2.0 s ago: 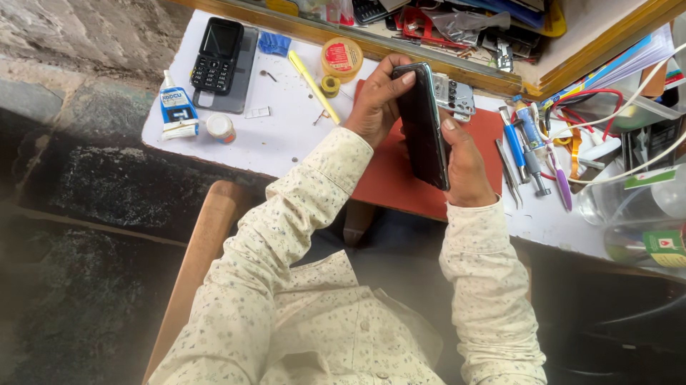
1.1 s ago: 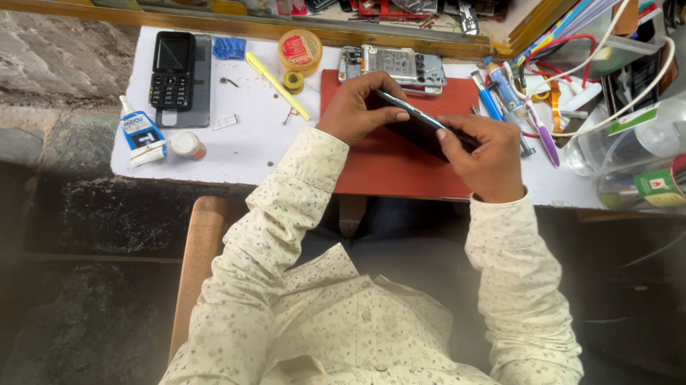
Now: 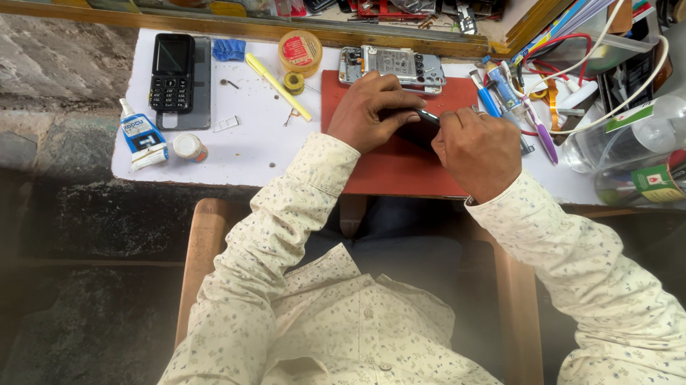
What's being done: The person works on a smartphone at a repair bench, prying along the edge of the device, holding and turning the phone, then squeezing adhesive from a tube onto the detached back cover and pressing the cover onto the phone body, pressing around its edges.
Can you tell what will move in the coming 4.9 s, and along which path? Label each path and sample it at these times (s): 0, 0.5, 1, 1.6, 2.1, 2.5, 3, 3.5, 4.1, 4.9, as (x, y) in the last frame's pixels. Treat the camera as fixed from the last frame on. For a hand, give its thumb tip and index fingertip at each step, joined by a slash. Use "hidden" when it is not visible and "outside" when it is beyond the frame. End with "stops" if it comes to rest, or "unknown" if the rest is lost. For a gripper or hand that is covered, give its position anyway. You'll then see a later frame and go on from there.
black touchscreen smartphone: (420, 127) (426, 129) (424, 129) (406, 124) (403, 122) (404, 122) (405, 115) (411, 119) (406, 120) (400, 113)
left hand: (416, 119)/(419, 104) (417, 118)/(417, 106) (414, 122)/(416, 106) (401, 122)/(406, 108) (401, 120)/(403, 103) (402, 119)/(402, 108) (403, 116)/(408, 96) (405, 116)/(404, 103) (406, 114)/(403, 101) (396, 87)/(398, 83)
right hand: (445, 132)/(451, 132) (441, 129)/(447, 120) (437, 130)/(444, 122) (421, 125)/(418, 112) (421, 125)/(417, 113) (422, 124)/(416, 112) (424, 116)/(419, 104) stops

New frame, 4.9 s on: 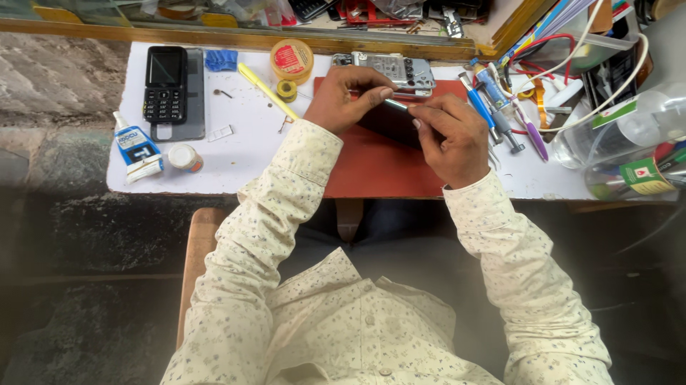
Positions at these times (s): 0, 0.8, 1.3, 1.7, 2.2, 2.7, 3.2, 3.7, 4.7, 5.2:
black touchscreen smartphone: (394, 119) (391, 118) (391, 118) (391, 118) (391, 118) (392, 115) (410, 104) (399, 91) stops
left hand: (390, 93)/(392, 89) (386, 90)/(384, 91) (385, 90)/(381, 94) (384, 91)/(379, 96) (384, 92)/(379, 98) (379, 103)/(378, 102) (403, 72)/(402, 64) (363, 26)/(410, 38) (373, 32)/(432, 50) (373, 35)/(431, 53)
right hand: (420, 122)/(414, 110) (421, 122)/(413, 109) (420, 121)/(413, 109) (420, 122)/(413, 111) (420, 122)/(412, 110) (420, 117)/(413, 105) (436, 103)/(444, 77) (422, 103)/(434, 75) (468, 123)/(468, 104) unknown

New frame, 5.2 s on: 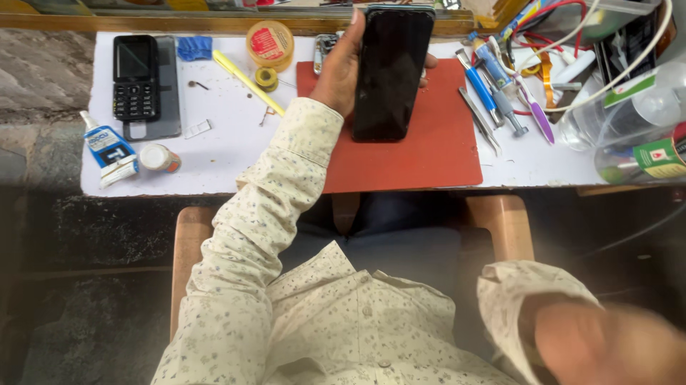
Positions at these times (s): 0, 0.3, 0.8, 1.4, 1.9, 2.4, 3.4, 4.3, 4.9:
left hand: (353, 13)/(420, 31) (354, 16)/(420, 32) (356, 14)/(402, 16) (358, 19)/(409, 31) (355, 23)/(416, 36) stops

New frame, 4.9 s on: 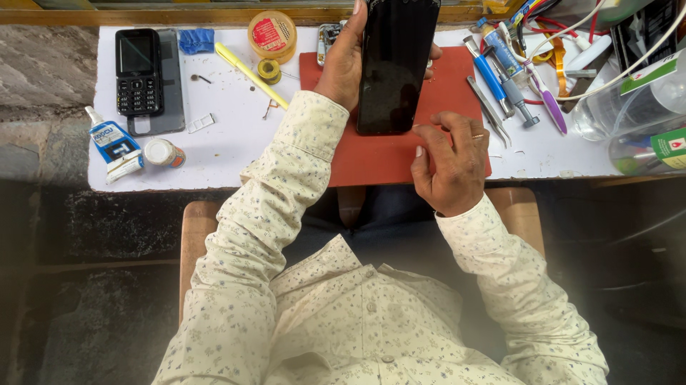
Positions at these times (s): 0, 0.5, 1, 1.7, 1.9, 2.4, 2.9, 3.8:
left hand: (355, 5)/(424, 21) (356, 7)/(423, 23) (357, 11)/(423, 24) (356, 9)/(422, 24) (356, 9)/(421, 26) (360, 9)/(408, 14) (364, 11)/(400, 9) (362, 7)/(416, 14)
right hand: (422, 148)/(419, 131) (407, 171)/(395, 151) (382, 182)/(378, 166) (404, 172)/(403, 166) (409, 171)/(407, 167) (429, 121)/(426, 106) (440, 102)/(435, 97) (435, 121)/(429, 117)

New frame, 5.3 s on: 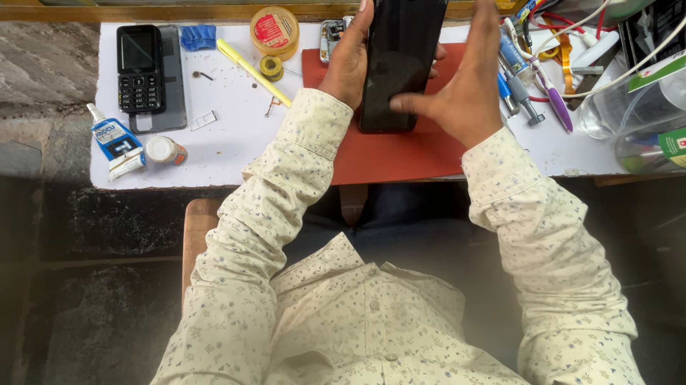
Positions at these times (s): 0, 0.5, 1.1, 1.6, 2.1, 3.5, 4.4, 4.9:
left hand: (362, 6)/(426, 19) (362, 6)/(424, 15) (360, 4)/(421, 14) (356, 5)/(420, 14) (357, 4)/(422, 15) (359, 2)/(425, 16) (363, 3)/(408, 8) (363, 7)/(411, 12)
right hand: (400, 109)/(485, 6) (392, 134)/(460, 34) (432, 76)/(463, 37) (398, 164)/(392, 150) (401, 164)/(396, 153) (421, 122)/(413, 88) (435, 79)/(434, 58) (454, 94)/(443, 89)

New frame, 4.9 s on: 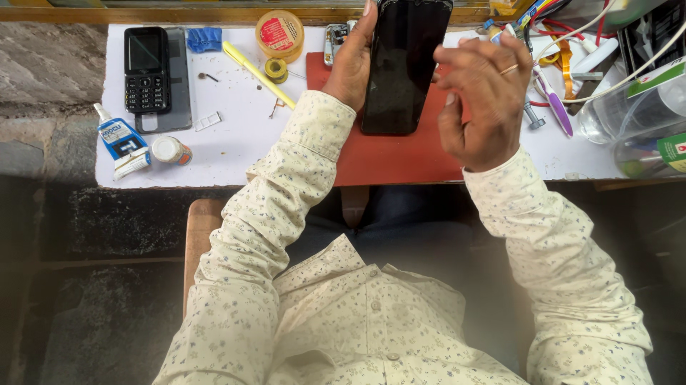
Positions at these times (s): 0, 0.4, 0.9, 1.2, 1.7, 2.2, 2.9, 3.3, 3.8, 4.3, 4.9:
left hand: (367, 11)/(414, 16) (365, 8)/(404, 8) (363, 6)/(430, 19) (362, 6)/(429, 22) (363, 8)/(429, 18) (363, 10)/(430, 22) (361, 7)/(430, 24) (362, 10)/(428, 24) (360, 9)/(424, 19) outside/(431, 14) (360, 4)/(432, 18)
right hand: (457, 97)/(446, 92) (449, 84)/(436, 73) (438, 110)/(441, 102) (432, 116)/(428, 110) (408, 148)/(399, 139) (407, 158)/(395, 148) (435, 142)/(430, 137) (434, 137)/(426, 124) (424, 137)/(417, 126) (452, 127)/(465, 112) (433, 382)/outside

